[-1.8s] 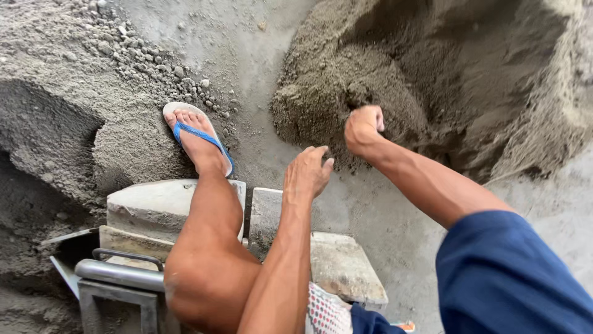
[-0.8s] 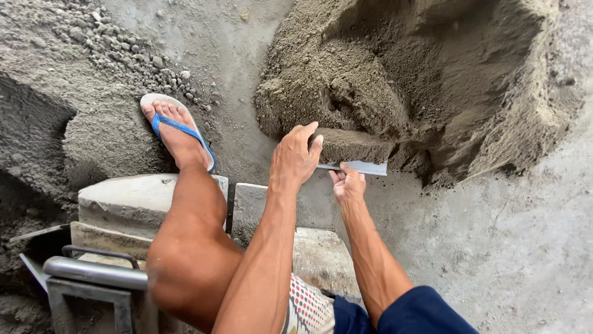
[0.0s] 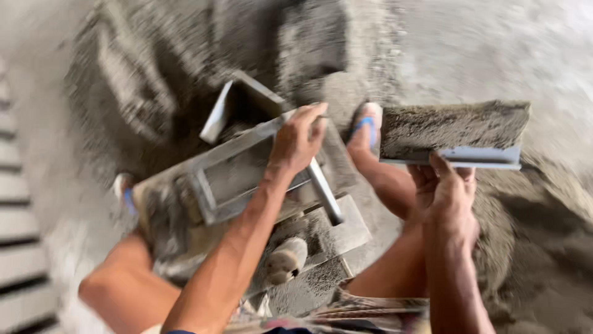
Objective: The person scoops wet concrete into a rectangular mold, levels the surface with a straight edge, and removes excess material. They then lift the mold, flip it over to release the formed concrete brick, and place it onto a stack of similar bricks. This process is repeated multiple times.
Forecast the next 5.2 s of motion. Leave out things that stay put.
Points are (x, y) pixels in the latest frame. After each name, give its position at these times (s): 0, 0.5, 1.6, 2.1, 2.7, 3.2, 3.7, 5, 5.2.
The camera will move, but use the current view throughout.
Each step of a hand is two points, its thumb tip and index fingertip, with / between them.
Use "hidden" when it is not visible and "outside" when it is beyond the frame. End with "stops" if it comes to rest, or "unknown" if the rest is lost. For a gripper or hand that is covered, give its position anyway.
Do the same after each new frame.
flat metal scraper: (454, 146) (295, 171) (270, 156) (295, 123) (259, 153) (231, 179) (309, 154) (226, 171) (200, 154)
left hand: (322, 127)/(328, 108) (220, 174)/(217, 154) (211, 170)/(208, 151) (208, 169)/(207, 151) (180, 181)/(181, 158) (176, 185)/(174, 165) (213, 173)/(212, 154) (211, 172)/(198, 153) (131, 171)/(170, 144)
right hand: (435, 158)/(453, 154) (283, 186)/(305, 182) (273, 159)/(302, 120) (307, 128)/(316, 115) (252, 166)/(274, 158) (237, 192)/(260, 185) (315, 160)/(337, 162) (229, 192)/(237, 192) (203, 173)/(212, 171)

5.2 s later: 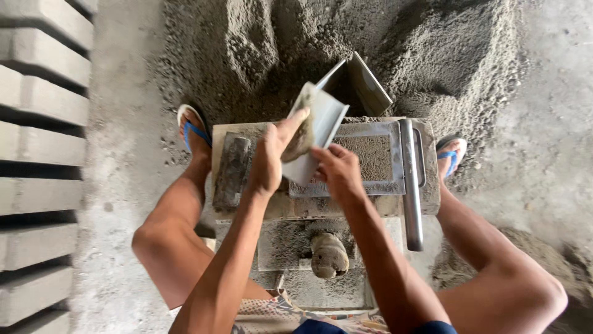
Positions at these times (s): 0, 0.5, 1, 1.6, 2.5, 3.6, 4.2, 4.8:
flat metal scraper: (314, 132) outside (522, 328) hidden hidden hidden hidden hidden
metal press lid with raised grip: (234, 172) (234, 172) (234, 172) (234, 172) (261, 161) (354, 162) (346, 164) (346, 164)
shiny steel rod: (410, 185) (410, 185) (410, 185) (410, 185) (410, 185) (417, 206) (405, 173) (369, 199)
left hand: (273, 130)/(308, 114) (586, 207)/(581, 198) outside (406, 179)/(399, 175) (271, 167)/(249, 158) (377, 180)/(370, 148) (351, 194)/(335, 141) (336, 200)/(325, 150)
right hand: (313, 152)/(316, 152) outside outside/(528, 318) (428, 182)/(424, 184) (445, 187)/(444, 189) (436, 200)/(436, 191) (392, 179)/(390, 183) (359, 172)/(356, 196)

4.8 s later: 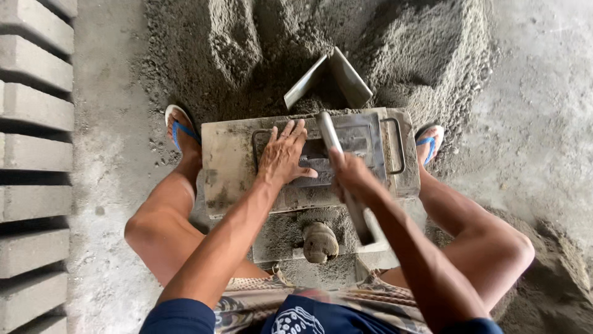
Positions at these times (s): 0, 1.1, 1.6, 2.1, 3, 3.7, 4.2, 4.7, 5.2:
rectangular steel mold with handles: (326, 150) (326, 150) (326, 150) (326, 150) (326, 150) (326, 151) (324, 153) (336, 174) (326, 172)
metal press lid with raised grip: (324, 149) (324, 149) (324, 149) (324, 149) (324, 149) (324, 149) (327, 150) (336, 171) (326, 171)
shiny steel rod: (344, 176) (352, 160) (361, 178) (348, 171) (356, 181) (418, 162) (403, 158) stops
left hand: (317, 182)/(305, 136) (321, 182)/(307, 135) (320, 180)/(306, 136) (319, 180)/(305, 136) (323, 183)/(305, 136) (261, 127)/(256, 139) (260, 128)/(255, 137) (259, 188)/(269, 201) (286, 120)/(273, 134)
right hand: (333, 152)/(333, 175) (349, 151)/(346, 166) (357, 156)/(351, 176) (340, 151)/(337, 171) (347, 167)/(348, 186) (428, 162)/(421, 159) (422, 156)/(419, 150) (371, 118)/(367, 116) (399, 187)/(394, 184)

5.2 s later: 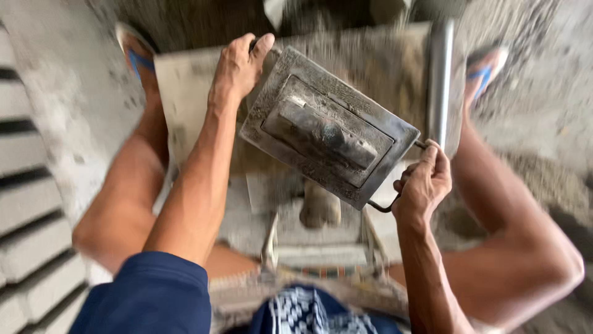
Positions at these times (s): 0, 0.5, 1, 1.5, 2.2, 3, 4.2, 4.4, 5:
rectangular steel mold with handles: (329, 128) (337, 227) (331, 185) (288, 189) stops
metal press lid with raised grip: (327, 131) (338, 236) (338, 234) (338, 234) (339, 221) (206, 107) (163, 79) stops
fresh concrete brick: hidden hidden (333, 216) (333, 216) (333, 216) (333, 216) (133, 39) hidden hidden
left hand: (268, 44)/(253, 65) (249, 200)/(250, 216) (273, 177)/(269, 187) (295, 213)/(293, 219) (352, 254)/(340, 215) (230, 125)/(189, 115) outside/(41, 45) unknown
right hand: (433, 154)/(426, 147) (442, 192)/(424, 208) (396, 178)/(389, 178) (427, 240)/(423, 217) (393, 274)/(404, 240) (261, 124)/(239, 84) outside unknown

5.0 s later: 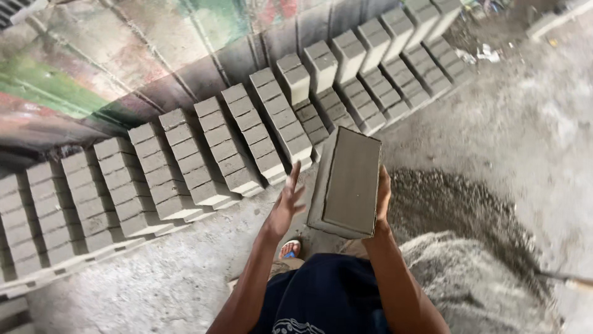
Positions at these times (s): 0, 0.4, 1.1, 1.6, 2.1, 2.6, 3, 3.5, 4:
fresh concrete brick: (347, 183) (357, 72) (320, 93) (311, 94) (309, 92) (309, 92) (308, 93) (308, 93) hidden
black riveted base plate: hidden hidden hidden (332, 131) (329, 128) (331, 127) (334, 130) (359, 140) (236, 179)
left hand: (284, 183)/(297, 164) (317, 83)/(312, 69) (308, 100)/(305, 97) (301, 103)/(299, 104) (298, 99)/(299, 106) (295, 96)/(298, 102) (302, 112)/(303, 118) (325, 120)/(327, 120) (240, 238)/(243, 237)
right hand: (372, 163)/(349, 178) (376, 62)/(360, 68) (336, 97)/(331, 96) (325, 91)/(320, 93) (325, 90)/(320, 94) (328, 92)/(322, 98) (330, 103)/(323, 109) (343, 97)/(349, 97) (227, 162)/(218, 147)

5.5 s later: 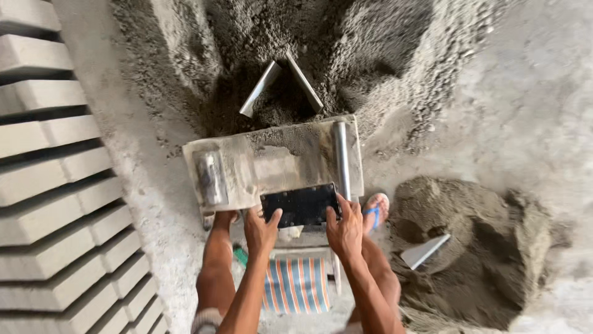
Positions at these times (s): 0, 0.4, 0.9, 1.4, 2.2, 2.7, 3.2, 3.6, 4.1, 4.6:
rectangular steel mold with handles: (297, 217) (297, 217) (297, 217) (297, 217) (296, 207) (302, 208) (291, 177) (294, 147) (301, 174) (301, 174)
black riveted base plate: (300, 206) (291, 170) (275, 165) (268, 170) (272, 171) (272, 171) (272, 171) (272, 171) (272, 171) hidden
metal scoop plate: (259, 88) (259, 88) (259, 88) (259, 88) (259, 88) (259, 88) (259, 88) (259, 88) (259, 73) (173, 50)
metal scoop plate: (304, 83) (304, 83) (304, 83) (304, 83) (304, 83) (304, 83) (304, 83) (304, 83) (293, 74) (236, 26)
left hand: (280, 213)/(261, 212) (286, 179)/(262, 173) (267, 169)/(244, 160) (261, 175)/(240, 169) (254, 217)/(250, 210) (254, 215)/(254, 212) (210, 196)/(221, 198) (211, 162)/(219, 165) (257, 91)/(255, 85) (178, 63)/(175, 60)
right hand: (328, 211)/(335, 198) (310, 176)/(319, 162) (296, 163)/(302, 149) (286, 173)/(290, 162) (329, 215)/(329, 206) (331, 212)/(335, 209) (323, 189)/(320, 190) (327, 150)/(330, 160) (292, 82)/(298, 74) (248, 30)/(249, 29)

